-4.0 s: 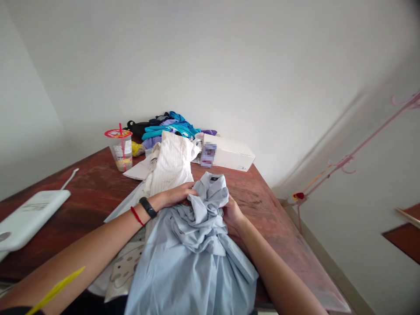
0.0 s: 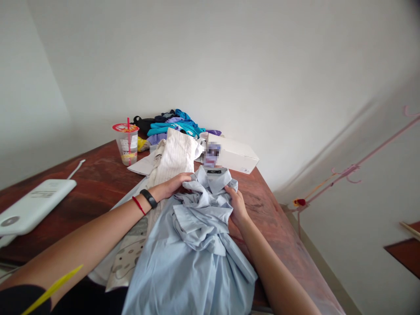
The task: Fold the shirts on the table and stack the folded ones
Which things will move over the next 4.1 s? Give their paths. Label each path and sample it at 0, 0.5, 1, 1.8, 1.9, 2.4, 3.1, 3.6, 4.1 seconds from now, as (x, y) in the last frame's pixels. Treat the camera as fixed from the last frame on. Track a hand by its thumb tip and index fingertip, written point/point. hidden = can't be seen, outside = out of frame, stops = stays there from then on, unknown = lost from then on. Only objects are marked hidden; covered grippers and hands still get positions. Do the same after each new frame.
right hand: (224, 186)/(222, 186) (222, 187)/(221, 186) (221, 188)/(220, 187) (226, 186)/(225, 186) (227, 186)/(226, 186) (232, 183)/(237, 175) (213, 195)/(216, 204) (237, 182)/(237, 196) (228, 185)/(229, 198)

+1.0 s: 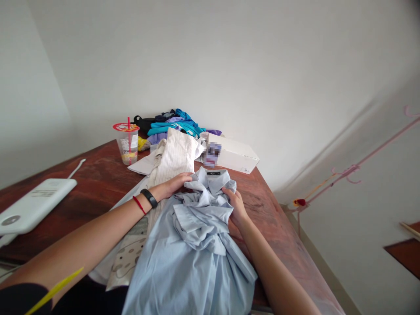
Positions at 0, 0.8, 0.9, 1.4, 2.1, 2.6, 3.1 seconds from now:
right hand: (222, 188)/(220, 187) (226, 186)/(225, 186) (227, 186)/(226, 186) (232, 183)/(237, 175) (213, 195)/(216, 203) (238, 182)/(238, 196) (229, 184)/(230, 197)

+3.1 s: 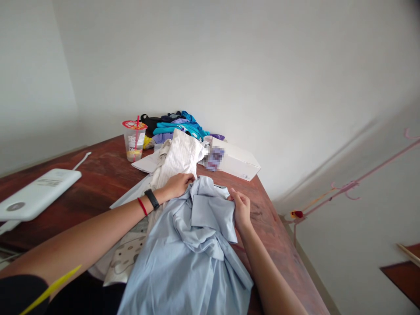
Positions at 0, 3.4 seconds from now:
left hand: (192, 183)/(194, 185) (193, 172)/(198, 175)
right hand: (231, 189)/(231, 202) (210, 204)/(211, 206)

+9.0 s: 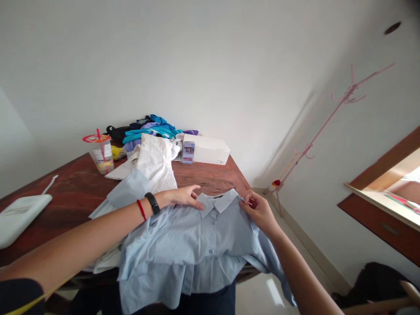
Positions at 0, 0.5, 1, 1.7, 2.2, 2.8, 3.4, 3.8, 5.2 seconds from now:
light blue button-up shirt: (200, 247) (197, 241) (199, 234) (195, 226) (193, 226) (191, 227) (191, 225) (189, 226) (192, 231)
left hand: (204, 209)/(205, 191) (206, 201)/(215, 189) (205, 177)/(196, 173) (185, 176)/(182, 174) (182, 175)/(183, 173) (179, 174)/(183, 173) (179, 174)/(183, 173) (181, 174)/(183, 174) (183, 175)/(183, 176)
right hand: (238, 201)/(248, 205) (249, 194)/(257, 201) (250, 187)/(249, 190) (223, 181)/(220, 182) (237, 194)/(235, 185) (250, 235)/(258, 225) (288, 200)/(280, 210) unknown

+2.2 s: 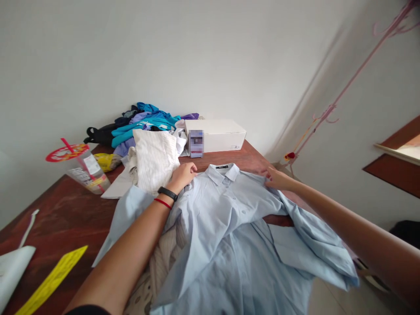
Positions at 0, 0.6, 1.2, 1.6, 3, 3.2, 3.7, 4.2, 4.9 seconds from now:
light blue button-up shirt: (223, 232) (225, 238) (226, 239) (220, 235) (225, 240) stops
right hand: (266, 184)/(260, 173) (305, 239)/(309, 222) (368, 194)/(347, 205) unknown

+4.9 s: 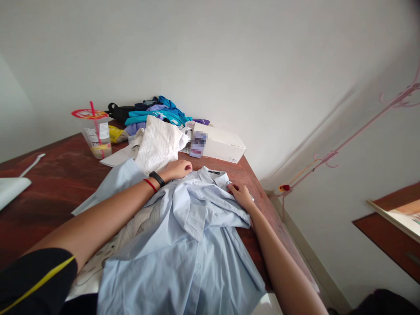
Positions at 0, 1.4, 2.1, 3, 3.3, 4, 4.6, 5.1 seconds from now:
left hand: (191, 170)/(191, 172) (192, 170)/(191, 172) (191, 170)/(190, 172) (191, 171)/(190, 172) (191, 170)/(191, 171) (194, 198)/(212, 184) (200, 162)/(216, 162) (184, 191)/(191, 194)

